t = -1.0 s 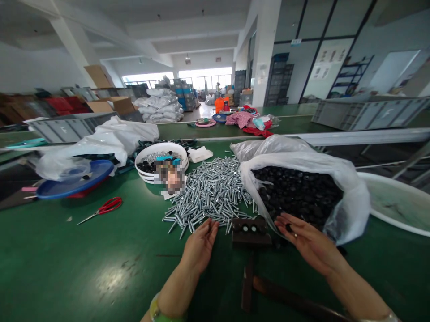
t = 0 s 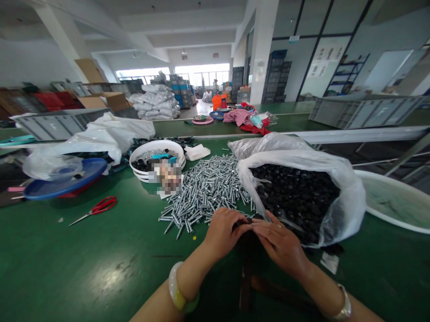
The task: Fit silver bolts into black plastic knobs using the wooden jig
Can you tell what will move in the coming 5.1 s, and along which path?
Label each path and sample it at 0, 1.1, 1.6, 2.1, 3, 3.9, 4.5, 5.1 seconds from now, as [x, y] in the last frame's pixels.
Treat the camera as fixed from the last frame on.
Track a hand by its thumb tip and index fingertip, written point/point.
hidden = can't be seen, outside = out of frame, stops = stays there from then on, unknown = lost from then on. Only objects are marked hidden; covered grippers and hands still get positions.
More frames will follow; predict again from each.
wooden-handled hammer: [271, 290] [271, 290] [273, 297] [273, 274] [271, 233] [263, 298] [260, 295] [260, 295]
left hand: [250, 225]/[247, 224] [238, 213]/[245, 209] [226, 232]/[230, 222] [237, 227]/[238, 226] [220, 222]/[222, 217] [218, 221]/[225, 221] [228, 226]/[231, 218] [255, 232]/[255, 223]
right hand: [260, 234]/[250, 230] [267, 243]/[262, 218] outside/[298, 304] unknown

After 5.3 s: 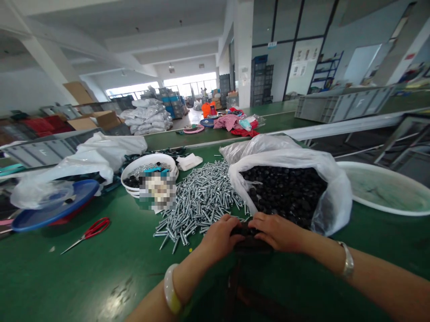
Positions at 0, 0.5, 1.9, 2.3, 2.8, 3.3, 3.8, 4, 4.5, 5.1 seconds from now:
right hand: [258, 235]/[249, 230] [257, 235]/[250, 230] [292, 269]/[280, 267] [290, 204]/[284, 197] [271, 224]/[266, 215] [272, 186]/[269, 180] [260, 163]/[264, 160] [253, 172]/[254, 170] [273, 211]/[265, 188] [282, 219]/[277, 212]

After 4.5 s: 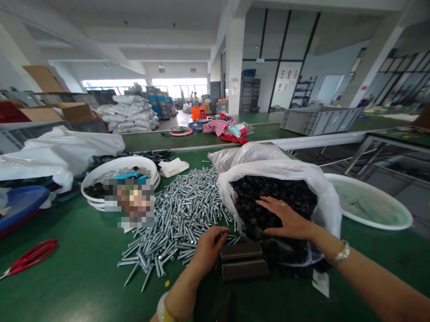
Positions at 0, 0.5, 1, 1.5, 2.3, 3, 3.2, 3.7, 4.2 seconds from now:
black plastic knob: hidden hidden [277, 219] [232, 229] [208, 226] [216, 226] [216, 226] [218, 231] [211, 235]
silver bolt: hidden hidden hidden hidden hidden [221, 218] [224, 219] [225, 231] [216, 234]
left hand: [226, 234]/[230, 232] [226, 234]/[231, 232] [226, 236]/[231, 233] [226, 233]/[229, 222] [216, 226]/[210, 221] [220, 229]/[217, 219] [223, 233]/[218, 218] [226, 239]/[221, 220] [223, 242]/[216, 214]
right hand: [266, 230]/[258, 202] [277, 239]/[270, 230] [273, 220]/[269, 211] [235, 233]/[231, 225] unknown

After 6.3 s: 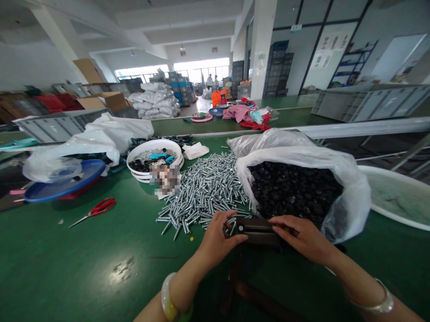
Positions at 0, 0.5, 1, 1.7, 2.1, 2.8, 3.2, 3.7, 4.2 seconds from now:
black plastic knob: [241, 228] [248, 228] stops
silver bolt: [241, 228] [248, 228] stops
black plastic knob: hidden hidden hidden [289, 181] [265, 189] [227, 208] [226, 210] [229, 211] [233, 212]
silver bolt: hidden hidden hidden hidden hidden [239, 194] [232, 205] [232, 210] [235, 213]
left hand: [245, 237]/[239, 217] [248, 232]/[247, 218] [231, 216]/[232, 212] [235, 213]/[237, 210] [241, 211]/[241, 202] [233, 207]/[230, 206] [239, 216]/[236, 207] [241, 218]/[236, 205] [244, 221]/[236, 204]
right hand: [277, 228]/[269, 223] [274, 215]/[267, 211] [246, 205]/[246, 208] [286, 182]/[286, 181] [264, 189]/[264, 193] [230, 196]/[230, 194] [231, 209]/[230, 210] [236, 210]/[233, 214] [235, 212]/[234, 215]

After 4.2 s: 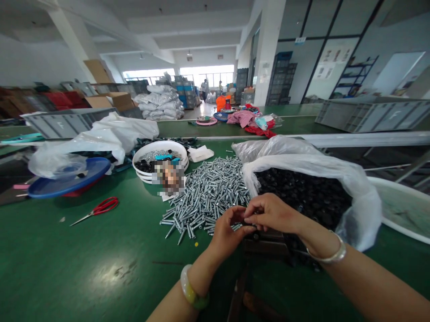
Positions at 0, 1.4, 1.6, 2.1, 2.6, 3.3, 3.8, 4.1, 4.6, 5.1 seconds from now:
black plastic knob: [242, 219] [234, 216] [237, 216] [249, 236] [250, 235] [258, 237] stops
silver bolt: [244, 220] hidden [237, 216] [250, 236] [250, 235] [258, 237] stops
black plastic knob: hidden hidden hidden hidden hidden hidden [296, 203] [262, 203] [225, 204] [230, 209]
silver bolt: hidden hidden hidden hidden hidden hidden hidden hidden [231, 198] [245, 197]
left hand: [254, 229]/[245, 211] [246, 222]/[239, 205] [242, 226]/[235, 201] [254, 241]/[254, 234] [256, 240]/[257, 232] [255, 216]/[253, 213] [249, 214]/[247, 213] [250, 215]/[247, 204] [229, 205]/[228, 198] [236, 212]/[230, 200]
right hand: [245, 219]/[244, 223] [246, 229]/[239, 217] [258, 217]/[250, 206] [290, 222]/[284, 216] [297, 212]/[291, 205] [295, 207]/[288, 198] [296, 204]/[292, 199] [266, 203]/[259, 203] [235, 203]/[232, 205] [245, 198]/[239, 196]

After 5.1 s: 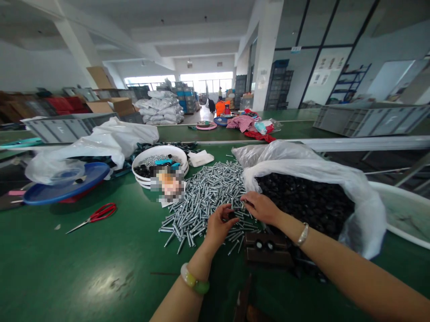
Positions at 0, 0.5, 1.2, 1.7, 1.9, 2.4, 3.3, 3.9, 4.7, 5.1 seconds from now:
black plastic knob: [231, 215] [234, 216] [266, 233] [280, 246] [273, 245] [257, 244] stops
silver bolt: [247, 202] [238, 213] [266, 234] [262, 238] [260, 240] [257, 244] stops
black plastic knob: hidden hidden hidden hidden hidden hidden [288, 196] [227, 212] [245, 220] [247, 226]
silver bolt: hidden hidden hidden hidden hidden hidden hidden [239, 212] [251, 216] [257, 226]
left hand: [238, 219]/[231, 206] [243, 222]/[236, 205] [282, 247]/[272, 220] [296, 257]/[297, 244] [294, 255]/[294, 251] [274, 232]/[273, 224] [247, 222]/[246, 218] [234, 213]/[228, 208] [254, 228]/[247, 219] [261, 237]/[252, 224]
right hand: [246, 204]/[241, 202] [240, 215]/[236, 213] [294, 227]/[285, 216] [319, 255]/[306, 246] [317, 244]/[306, 238] [294, 223]/[289, 211] [283, 200]/[280, 196] [246, 218]/[241, 220] [254, 219]/[251, 214] [259, 227]/[255, 223]

